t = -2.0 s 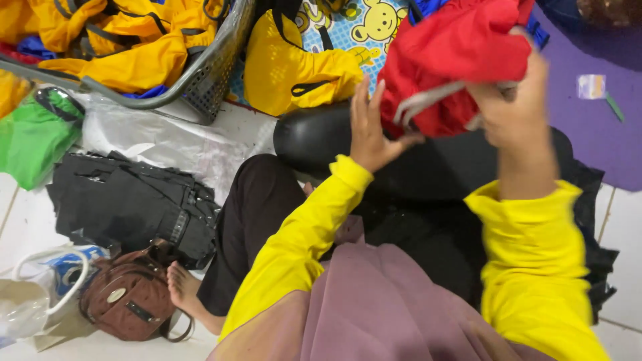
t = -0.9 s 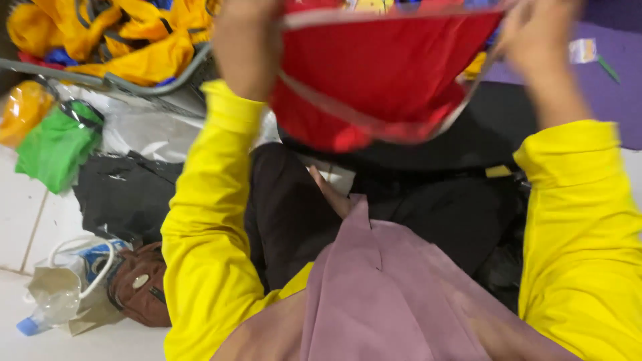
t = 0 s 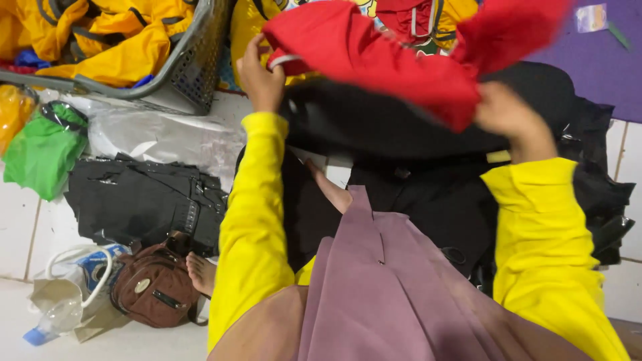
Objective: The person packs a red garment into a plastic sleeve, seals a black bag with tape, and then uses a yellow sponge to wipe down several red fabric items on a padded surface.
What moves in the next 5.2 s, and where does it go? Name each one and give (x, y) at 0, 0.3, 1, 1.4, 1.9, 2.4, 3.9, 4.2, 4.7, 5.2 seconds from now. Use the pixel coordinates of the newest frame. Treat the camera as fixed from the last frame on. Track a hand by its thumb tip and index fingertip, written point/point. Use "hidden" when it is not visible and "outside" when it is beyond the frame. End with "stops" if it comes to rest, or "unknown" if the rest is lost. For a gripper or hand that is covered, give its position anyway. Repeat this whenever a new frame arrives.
red fabric cover with grey trim: (396, 58) (419, 49) (499, 29) (435, 107) (458, 136) (383, 110) (393, 113) (370, 126) (367, 132) (365, 131)
yellow fabric cover with black trim: (251, 30) (290, 49) outside (326, 82) stops
left hand: (277, 65)/(262, 37) (313, 84)/(292, 70) outside (380, 125)/(394, 96) (316, 127)/(321, 116) (296, 115)/(280, 104) (406, 154)/(407, 143) (414, 153)/(411, 146) (387, 148)/(394, 138) (406, 150)/(406, 147)
right hand: (480, 109)/(483, 103) (469, 86)/(459, 78) outside (433, 147)/(418, 136) (620, 54)/(627, 48) (502, 121)/(515, 102) (444, 153)/(462, 130) (411, 188)/(412, 179) (461, 258)/(459, 255) (452, 262)/(448, 242)

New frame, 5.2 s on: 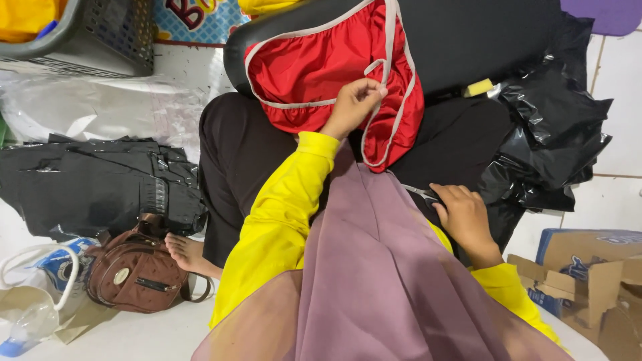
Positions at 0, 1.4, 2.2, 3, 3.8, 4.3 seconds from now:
red fabric cover with grey trim: (336, 75) (332, 84) (341, 88) (339, 87) stops
black-handled scissors: (425, 195) (414, 124) (447, 130) (402, 154) (399, 139) (400, 139)
left hand: (383, 93)/(383, 90) (384, 100)/(384, 93) (390, 100)/(400, 116) (391, 107)/(395, 95) (397, 112)/(394, 106) (395, 110)/(390, 105)
right hand: (436, 207)/(431, 188) (398, 132)/(416, 111) (423, 133)/(448, 116) (388, 158)/(411, 141) (388, 144)/(409, 133) (393, 144)/(408, 132)

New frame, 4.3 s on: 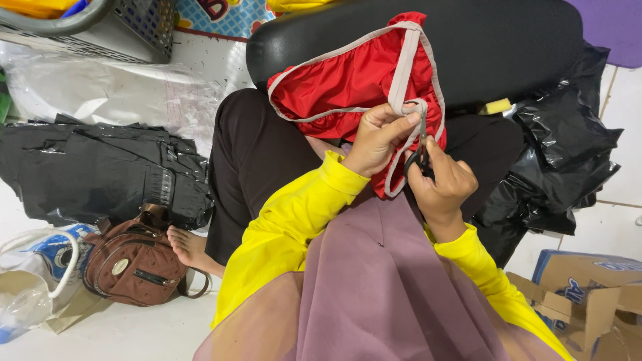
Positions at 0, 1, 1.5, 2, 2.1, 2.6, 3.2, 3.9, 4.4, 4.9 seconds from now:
red fabric cover with grey trim: (359, 88) (355, 91) (355, 90) (355, 88) (356, 89) (367, 99) (381, 141) (407, 151) (397, 160) (398, 162)
black-handled scissors: (422, 146) (421, 151) (422, 151) (424, 154) (435, 148) (472, 137) (447, 189) (542, 132) (443, 168) (445, 170)
left hand: (417, 116)/(412, 111) (416, 121)/(412, 110) (416, 125)/(414, 114) (415, 124)/(412, 115) (415, 123)/(412, 113) (420, 127)/(433, 117) (399, 104)/(410, 88) (397, 137)/(411, 126) (400, 153)/(415, 114) (402, 156)/(415, 137)
right hand: (411, 150)/(428, 140) (404, 152)/(427, 144) (405, 154)/(429, 143) (407, 160)/(429, 145) (416, 157)/(438, 140) (444, 143)/(462, 126) (433, 202)/(433, 180) (516, 133)/(546, 122) (438, 170)/(460, 156) (455, 172)/(462, 160)

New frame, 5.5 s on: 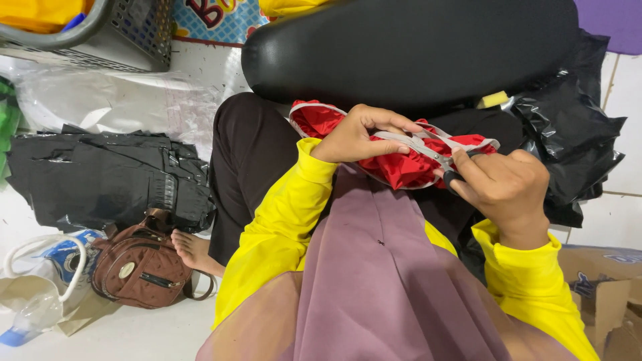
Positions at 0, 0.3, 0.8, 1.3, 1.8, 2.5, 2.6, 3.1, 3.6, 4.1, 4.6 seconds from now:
red fabric cover with grey trim: (396, 160) (396, 160) (396, 162) (397, 162) (397, 163) (393, 141) (398, 138) (369, 163) (392, 101) (370, 115) (360, 114)
black-handled scissors: (444, 164) (445, 164) (442, 163) (441, 163) (438, 163) (500, 113) (473, 108) (405, 143) (493, 172) (432, 201) (417, 203)
left hand: (401, 152)/(416, 133) (401, 152)/(417, 131) (402, 154)/(417, 132) (401, 153)/(417, 129) (402, 155)/(418, 132) (391, 133)/(396, 124) (392, 139)/(399, 131) (359, 144)/(382, 144) (307, 86)/(298, 63) (287, 123)/(286, 121) (258, 130)/(264, 121)
right hand: (457, 164)/(462, 150) (458, 164)/(460, 151) (456, 166)/(462, 151) (456, 167)/(457, 152) (452, 164)/(456, 151) (462, 128)/(500, 108) (456, 120)/(485, 94) (415, 162)/(409, 144) (497, 214)/(519, 205) (438, 238)/(456, 232) (441, 116)/(445, 106)

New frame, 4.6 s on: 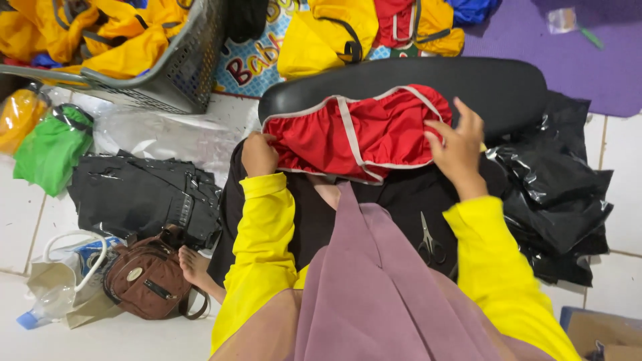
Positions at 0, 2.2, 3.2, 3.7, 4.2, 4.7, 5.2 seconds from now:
red fabric cover with grey trim: (356, 133) (401, 12) (388, 25) (389, 85) (392, 95) (400, 85) (393, 75)
left hand: (270, 147)/(275, 139) (234, 62)/(237, 60) (189, 8)/outside (228, 104)/(231, 102) (237, 86)/(238, 87) (269, 76)/(255, 58) (358, 133)/(364, 125)

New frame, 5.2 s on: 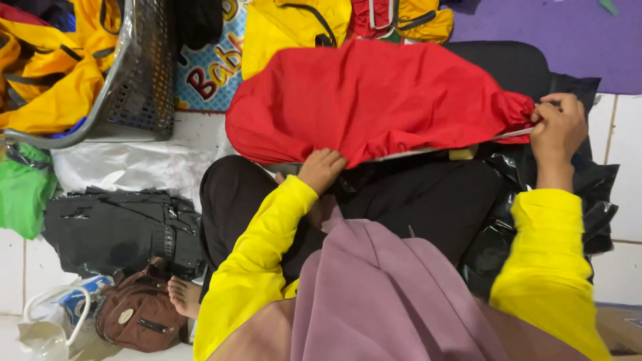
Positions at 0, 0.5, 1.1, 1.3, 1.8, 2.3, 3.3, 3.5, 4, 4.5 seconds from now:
red fabric cover with grey trim: (371, 102) (384, 105) (369, 96) (368, 97) (361, 97) (359, 101) (400, 106) (396, 113) (373, 109) (366, 101)
small yellow sponge: (462, 153) (462, 153) (462, 153) (462, 153) (462, 153) (462, 153) (481, 165) (479, 167) (396, 149) (464, 97)
left hand: (339, 167)/(345, 159) (392, 118)/(403, 102) (444, 79)/(446, 75) (452, 68)/(450, 61) (458, 41)/(452, 44) (439, 27)/(430, 35) (357, 175)/(358, 156) (362, 174)/(360, 171) (358, 167)/(351, 163) (347, 160)/(338, 157)
right hand: (543, 117)/(536, 120) (554, 117)/(552, 99) (534, 105)/(529, 78) (526, 108)/(520, 86) (513, 117)/(510, 101) (515, 117)/(511, 112) (471, 171)/(486, 161) (477, 172)/(485, 163) (391, 158)/(400, 164) (458, 103)/(468, 99)

